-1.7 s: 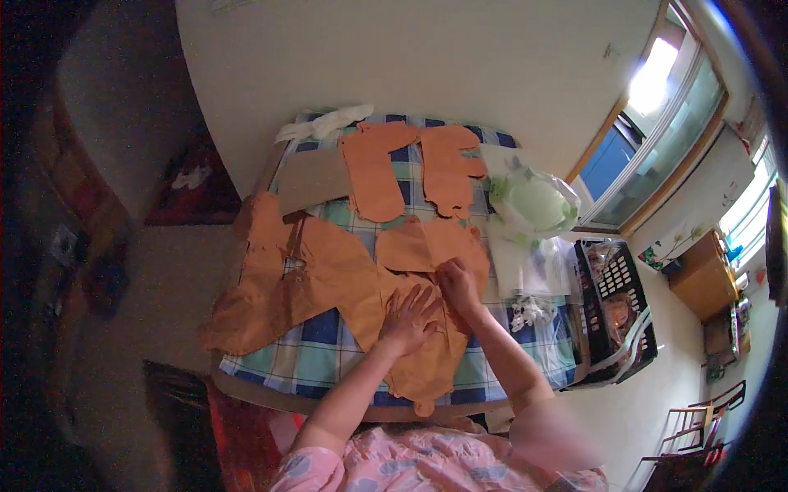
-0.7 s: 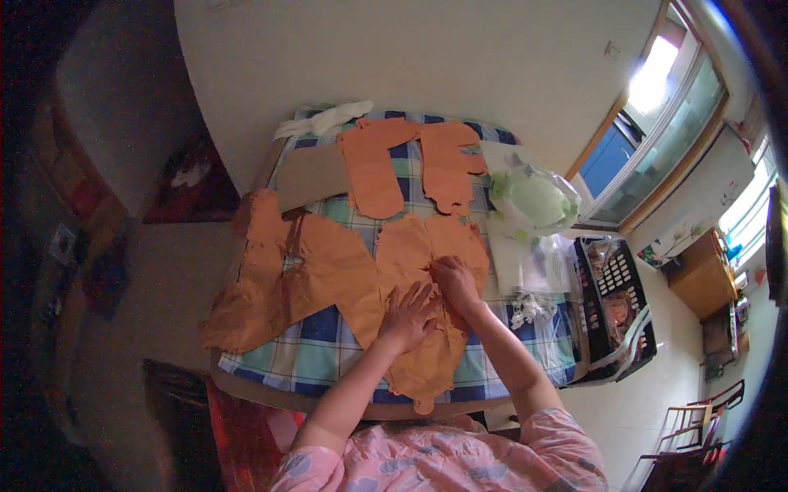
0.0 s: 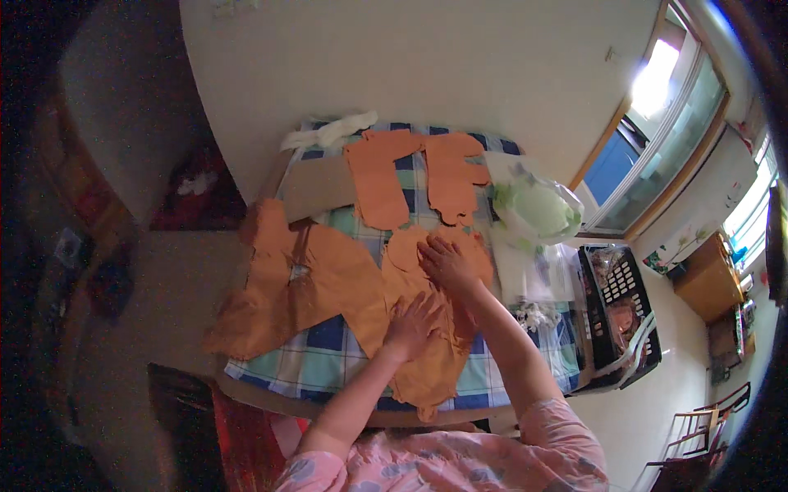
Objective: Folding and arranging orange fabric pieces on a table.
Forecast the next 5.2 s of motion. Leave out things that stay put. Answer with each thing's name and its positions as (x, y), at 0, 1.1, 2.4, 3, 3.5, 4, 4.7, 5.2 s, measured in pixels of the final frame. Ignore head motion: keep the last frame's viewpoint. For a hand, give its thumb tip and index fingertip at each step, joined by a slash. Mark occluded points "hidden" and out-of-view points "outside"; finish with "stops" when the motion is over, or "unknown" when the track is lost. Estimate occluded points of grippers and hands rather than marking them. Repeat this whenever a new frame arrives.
right hand: (426, 270)/(422, 249) (460, 236)/(466, 239) (436, 278)/(431, 258) (426, 271)/(423, 251) (419, 255)/(418, 250) (427, 256)/(423, 237) (474, 300)/(489, 282) (472, 301)/(496, 281)

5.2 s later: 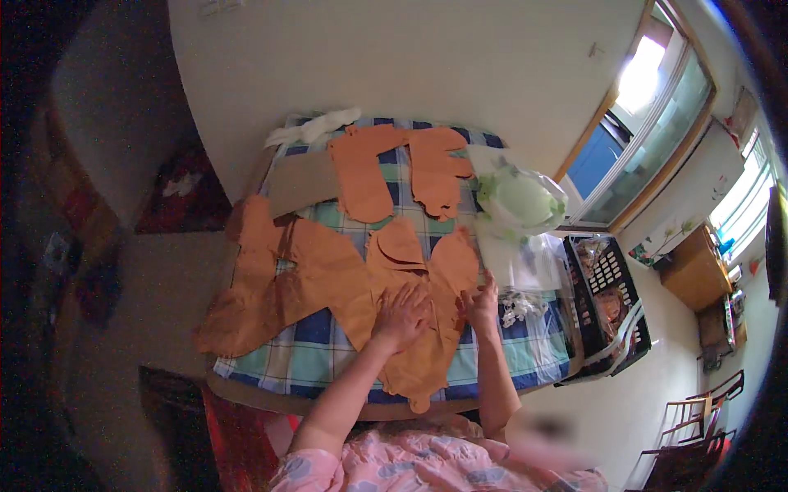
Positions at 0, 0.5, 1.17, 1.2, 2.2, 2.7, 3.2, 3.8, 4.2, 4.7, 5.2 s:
orange foil letter-shaped piece: (411, 305) (399, 301) (412, 308) (412, 308) (407, 309) (412, 307) (402, 305) stops
right hand: (460, 292)/(484, 273) (419, 302)/(426, 278) (467, 303)/(482, 283) (465, 303)/(483, 282) (447, 304)/(453, 287) (466, 284)/(480, 258) (460, 282)/(463, 267) (427, 302)/(422, 290) (423, 300)/(418, 287) (421, 304)/(412, 282) (422, 301)/(413, 280)

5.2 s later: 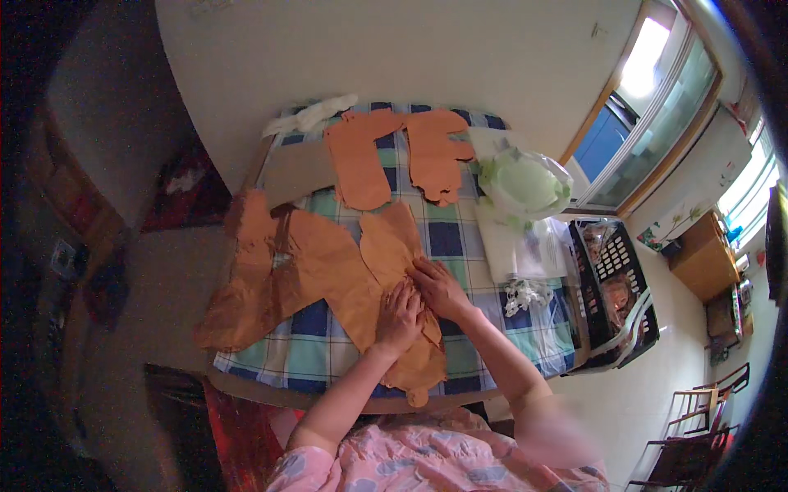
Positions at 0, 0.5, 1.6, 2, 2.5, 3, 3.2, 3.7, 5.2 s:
left hand: (421, 313)/(415, 294) (421, 317)/(417, 294) (421, 320)/(419, 295) (422, 317)/(420, 294) (421, 314)/(419, 290) (419, 317)/(417, 294) (411, 302)/(407, 287) (322, 278)/(310, 276) (357, 272)/(348, 251)
right hand: (421, 290)/(412, 269) (420, 275)/(415, 254) (432, 299)/(423, 290) (455, 341)/(442, 340) (455, 350)/(442, 344) (407, 264)/(404, 243) stops

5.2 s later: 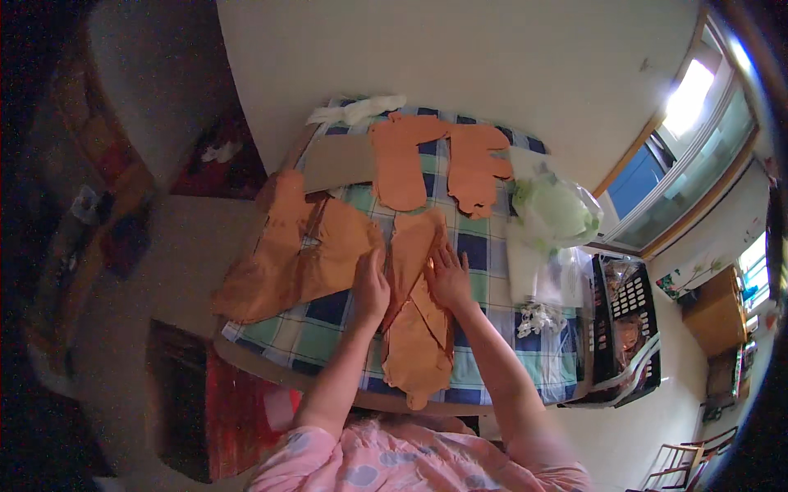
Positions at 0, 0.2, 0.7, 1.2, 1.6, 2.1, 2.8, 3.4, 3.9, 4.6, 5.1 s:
left hand: (381, 268)/(376, 246) (394, 288)/(391, 261) (418, 282)/(416, 261) (405, 278)/(405, 258) (389, 348)/(383, 327) (404, 411)/(414, 396) (409, 406)/(416, 395) (386, 299)/(387, 280) (384, 330)/(390, 306) (384, 356)/(390, 335) (393, 275)/(396, 254)

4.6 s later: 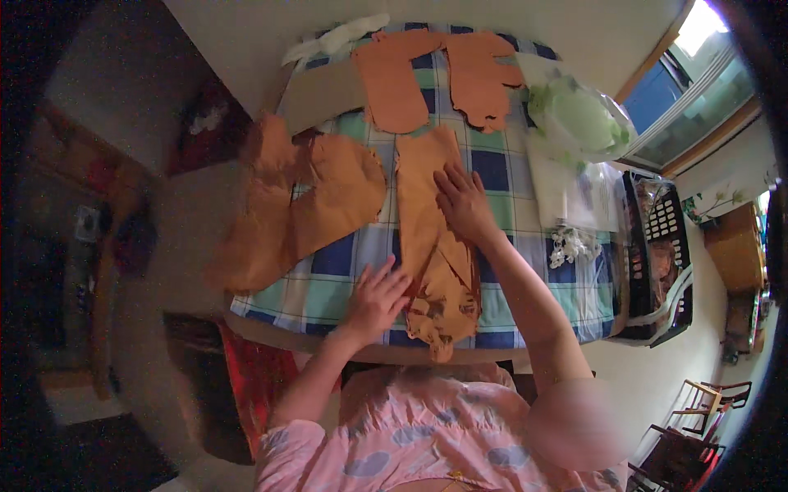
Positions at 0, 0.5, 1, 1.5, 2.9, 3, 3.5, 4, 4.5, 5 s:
orange foil letter-shaped piece: (436, 237) (433, 241) (437, 237) (434, 237) (427, 210) stops
brown cardboard sheet: (323, 96) (323, 96) (323, 96) (323, 96) (321, 92) (321, 92) (316, 89) (428, 256) (441, 267) (440, 265)
left hand: (403, 302)/(406, 277) (400, 207)/(400, 183) (431, 216)/(426, 191) (426, 214)/(423, 188) (325, 117)/(327, 116) (325, 117)/(326, 116) (320, 104)/(320, 99) (435, 306)/(436, 288) (429, 287)/(424, 261) (426, 284)/(423, 259)
right hand: (442, 195)/(440, 173) (437, 196)/(435, 175) (450, 202)/(443, 181) (480, 333)/(467, 330) (450, 201)/(446, 177) (449, 201)/(446, 177) (453, 196)/(450, 174) (474, 248)/(481, 210) (478, 262)/(478, 234) (476, 251)/(478, 227)

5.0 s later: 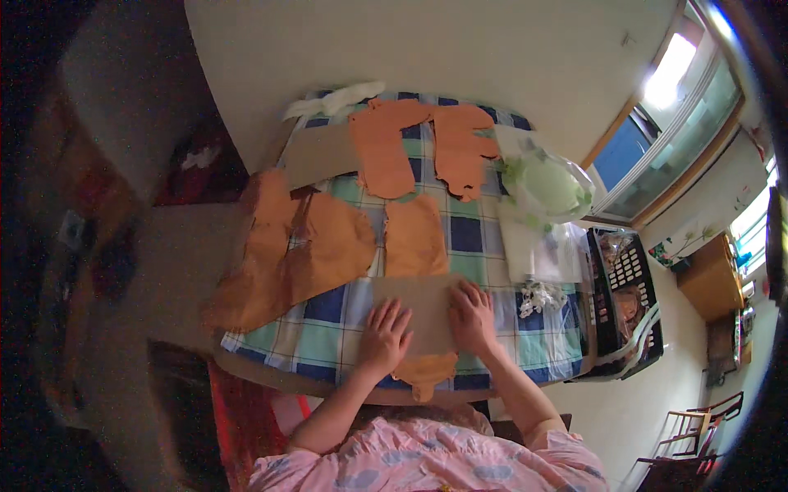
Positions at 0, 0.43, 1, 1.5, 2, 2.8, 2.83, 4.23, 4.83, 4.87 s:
orange foil letter-shaped piece: (416, 267) (419, 264) (414, 262) (425, 328) (422, 333) stops
left hand: (410, 334)/(408, 312) (410, 334)/(408, 311) (427, 337)/(428, 312) (427, 348)/(423, 317) (423, 349)/(418, 320) (411, 301)/(405, 274) (411, 302)/(404, 274) (412, 306)/(409, 280) stops
right hand: (455, 306)/(457, 285) (437, 237)/(448, 243) (438, 242)/(446, 241) (471, 303)/(468, 293) (421, 296)/(412, 278) (421, 303)/(410, 281) (421, 302)/(410, 281) (448, 326)/(451, 324) (456, 344)/(462, 342) (456, 342)/(463, 340)

